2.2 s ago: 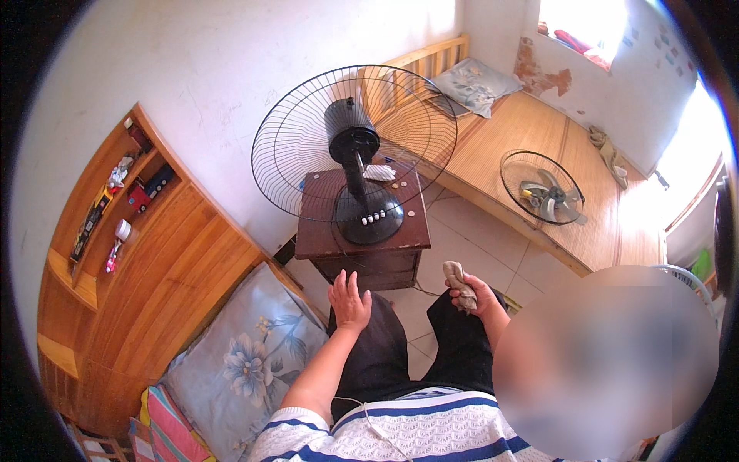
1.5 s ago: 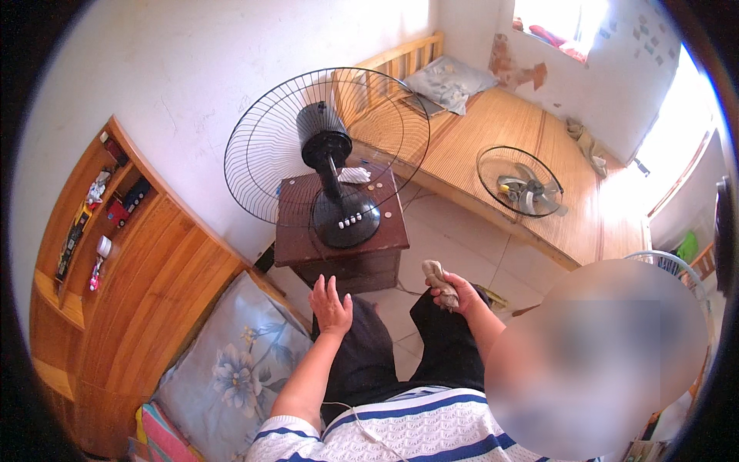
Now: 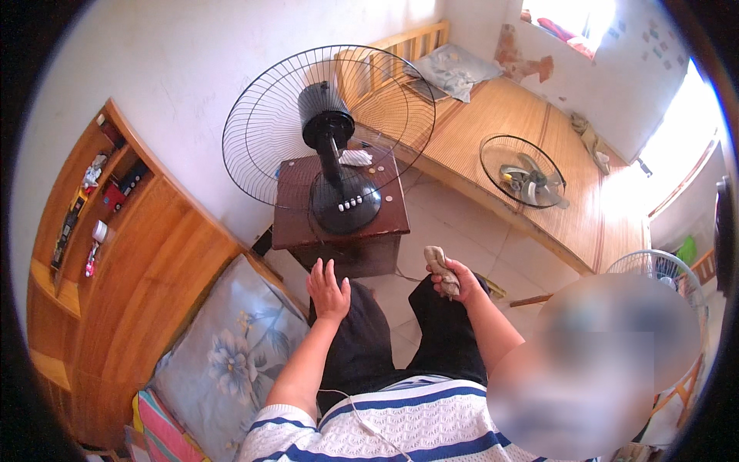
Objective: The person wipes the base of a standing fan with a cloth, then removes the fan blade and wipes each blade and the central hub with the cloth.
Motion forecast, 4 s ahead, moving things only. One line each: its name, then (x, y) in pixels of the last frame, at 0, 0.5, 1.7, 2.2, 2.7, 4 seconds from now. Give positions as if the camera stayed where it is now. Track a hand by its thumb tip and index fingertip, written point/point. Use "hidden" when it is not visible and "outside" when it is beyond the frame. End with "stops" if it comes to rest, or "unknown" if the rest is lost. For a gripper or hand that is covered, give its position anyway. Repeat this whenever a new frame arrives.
beige cleaning cloth: (442, 271) (443, 271) (528, 211) (529, 187) (528, 183) (463, 248)
gray five-blade fan propeller: (536, 179) (536, 179) (536, 179) (537, 156) (536, 126) (344, 263)
left hand: (346, 280)/(330, 260) (345, 280)/(329, 260) (348, 281)/(337, 261) (350, 281)/(339, 261) (353, 282)/(344, 262) (362, 264)/(382, 238)
right hand: (448, 259)/(431, 262) (449, 261)/(432, 262) (527, 196)/(526, 199) (533, 177)/(530, 178) (534, 173)/(524, 171) (457, 261)/(467, 229)

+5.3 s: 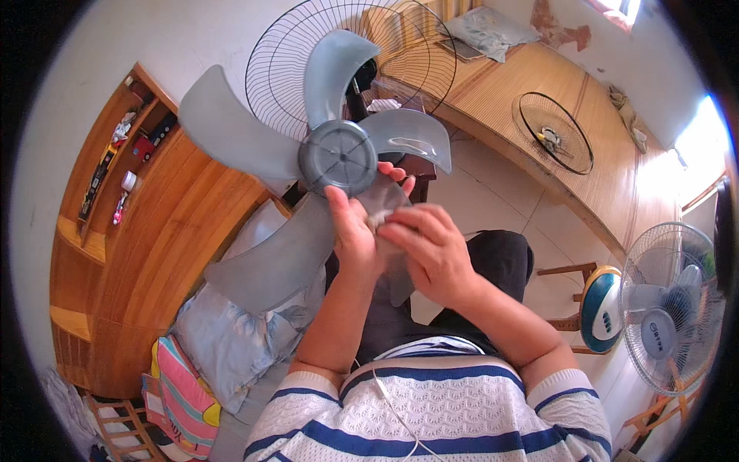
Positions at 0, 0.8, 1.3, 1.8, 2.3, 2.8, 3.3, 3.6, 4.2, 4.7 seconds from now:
beige cleaning cloth: (382, 225) (376, 227) (369, 304) (379, 212) (386, 196) (380, 262) (381, 262) (358, 218) (358, 334) (475, 216)
gray five-blade fan propeller: (337, 158) (335, 161) (300, 158) (329, 166) (319, 177) (277, 168) (269, 161) (301, 161) (274, 152) (335, 154)
left hand: (310, 189)/(381, 166) (324, 193)/(388, 174) (295, 188)/(347, 160) (302, 216)/(382, 173) (304, 231)/(372, 172) (262, 221)/(321, 158) (254, 211)/(321, 152) (271, 228)/(349, 160) (245, 201)/(308, 143) (274, 190)/(356, 161)
right hand: (402, 250)/(384, 228) (393, 249)/(373, 221) (387, 316)/(369, 304) (387, 268)/(360, 250) (390, 234)/(372, 205) (395, 276)/(375, 258) (398, 279)/(374, 253) (379, 239)/(355, 211) (378, 336)/(356, 334) (477, 208)/(446, 189)

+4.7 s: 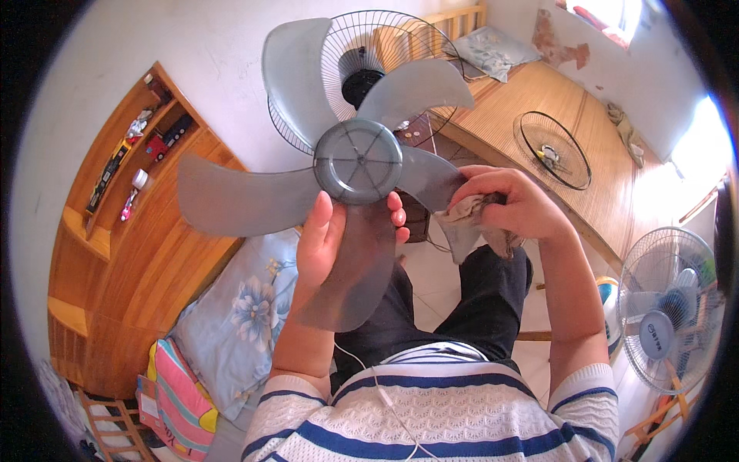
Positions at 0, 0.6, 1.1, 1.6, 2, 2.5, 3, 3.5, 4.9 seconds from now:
beige cleaning cloth: (482, 222) (423, 275) (399, 230) (370, 257) (359, 337) (345, 255) (354, 356) (343, 257) (363, 340)
gray five-blade fan propeller: (358, 162) (335, 173) (336, 187) (332, 180) (302, 163) (300, 178) (266, 156) (273, 167) (308, 165)
left hand: (300, 192)/(378, 169) (377, 234)/(380, 157) (334, 241)/(358, 155) (315, 232)/(348, 144) (284, 221)/(317, 126) (280, 249)/(317, 132) (260, 222)/(276, 113) (262, 231)/(280, 122) (322, 193)/(320, 133)
right hand: (483, 215)/(456, 197) (414, 259)/(397, 245) (419, 251)/(403, 221) (387, 277)/(364, 257) (381, 337)/(360, 330) (366, 277)/(341, 255) (377, 370)/(357, 373) (365, 276)/(336, 248) (381, 329)/(351, 314)

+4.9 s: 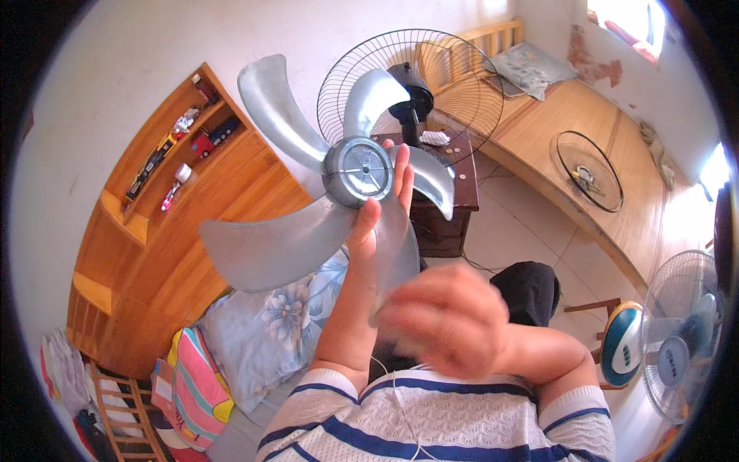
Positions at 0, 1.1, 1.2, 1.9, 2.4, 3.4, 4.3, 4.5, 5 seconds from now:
beige cleaning cloth: (398, 335) (405, 250) (388, 270) (422, 258) (404, 303) (478, 274) (438, 290) (431, 296) (421, 305)
gray five-blade fan propeller: (358, 172) (353, 164) (357, 159) (313, 168) (287, 189) (344, 166) (352, 177) (351, 181) (340, 191)
left hand: (371, 199)/(370, 144) (352, 190)/(365, 138) (357, 186)/(372, 134) (313, 185)/(320, 140) (302, 200)/(285, 158) (317, 191)/(360, 137) (342, 191)/(365, 158) (337, 200)/(354, 164) (356, 222)/(337, 164)
right hand: (415, 327)/(390, 308) (423, 260)/(402, 238) (407, 281)/(384, 265) (437, 277)/(420, 248) (413, 318)/(399, 294) (488, 277)/(466, 260) (430, 268)/(414, 257) (423, 273)/(407, 260) (416, 291)/(397, 277)

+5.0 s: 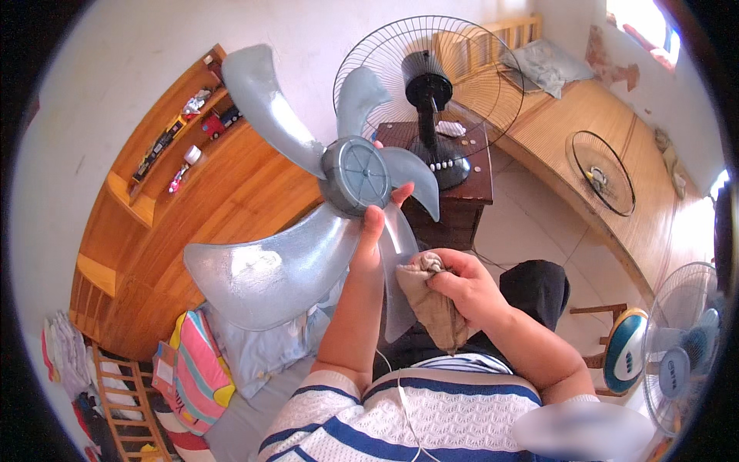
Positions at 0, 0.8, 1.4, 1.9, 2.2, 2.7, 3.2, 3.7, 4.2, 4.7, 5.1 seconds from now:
beige cleaning cloth: (433, 298) (393, 266) (410, 233) (401, 238) (423, 227) (387, 300) (393, 261) (371, 325) (428, 216) (383, 301) (415, 250)
gray five-blade fan propeller: (356, 176) (373, 162) (398, 168) (382, 172) (386, 172) (376, 143) (386, 149) (388, 151) (410, 157) (393, 151) (383, 154)
left hand: (373, 209)/(354, 148) (346, 203)/(361, 133) (354, 234)/(383, 140) (324, 244)/(337, 151) (325, 250)/(340, 148) (384, 185)/(331, 123) (388, 187)/(350, 125) (404, 186)/(355, 129) (377, 193)/(374, 129) (360, 178)/(358, 130) (362, 181)/(349, 132)
right hand: (429, 284)/(410, 267) (408, 288)/(390, 258) (424, 246)/(408, 217) (413, 254)/(399, 223) (430, 243)/(423, 213) (397, 316)/(382, 293) (413, 275)/(393, 250) (382, 330)/(370, 315) (439, 234)/(428, 206) (397, 311)/(377, 295) (429, 263)/(410, 235)

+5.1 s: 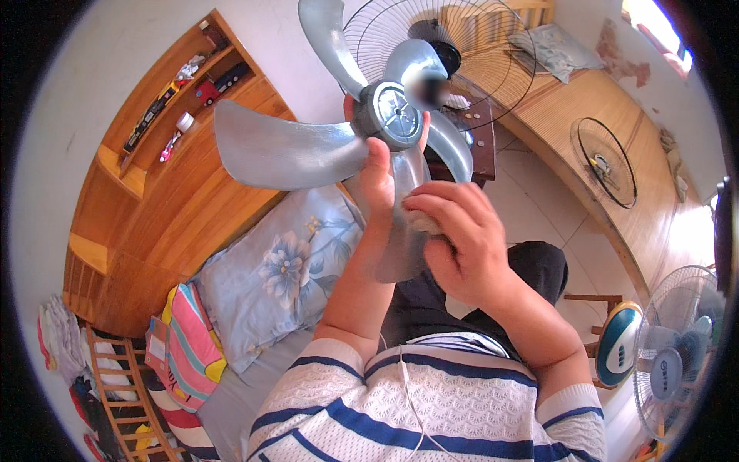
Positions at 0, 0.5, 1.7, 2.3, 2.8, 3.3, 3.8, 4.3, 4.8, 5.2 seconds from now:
beige cleaning cloth: (420, 221) (399, 296) (423, 250) (439, 269) (406, 268) (527, 234) (493, 271) (449, 278) (478, 211) (424, 229)
gray five-blade fan propeller: (389, 117) (381, 120) (391, 119) (394, 124) (412, 123) (409, 131) (425, 138) (417, 135) (435, 142) (419, 136)
left hand: (366, 143)/(353, 93) (351, 148)/(344, 99) (375, 138)/(351, 100) (376, 137)/(354, 103) (374, 140)/(372, 96) (343, 137)/(393, 102) (338, 150)/(399, 99) (422, 172)/(398, 106) (394, 165)/(420, 109) (376, 153)/(395, 106)
right hand: (434, 236)/(416, 204) (416, 303)/(398, 285) (418, 275)/(414, 240) (399, 316)/(384, 310) (417, 283)/(405, 264) (504, 217)/(504, 206) (465, 244)/(459, 243) (421, 242)/(415, 242) (460, 218)/(466, 200) (430, 247)/(416, 213)

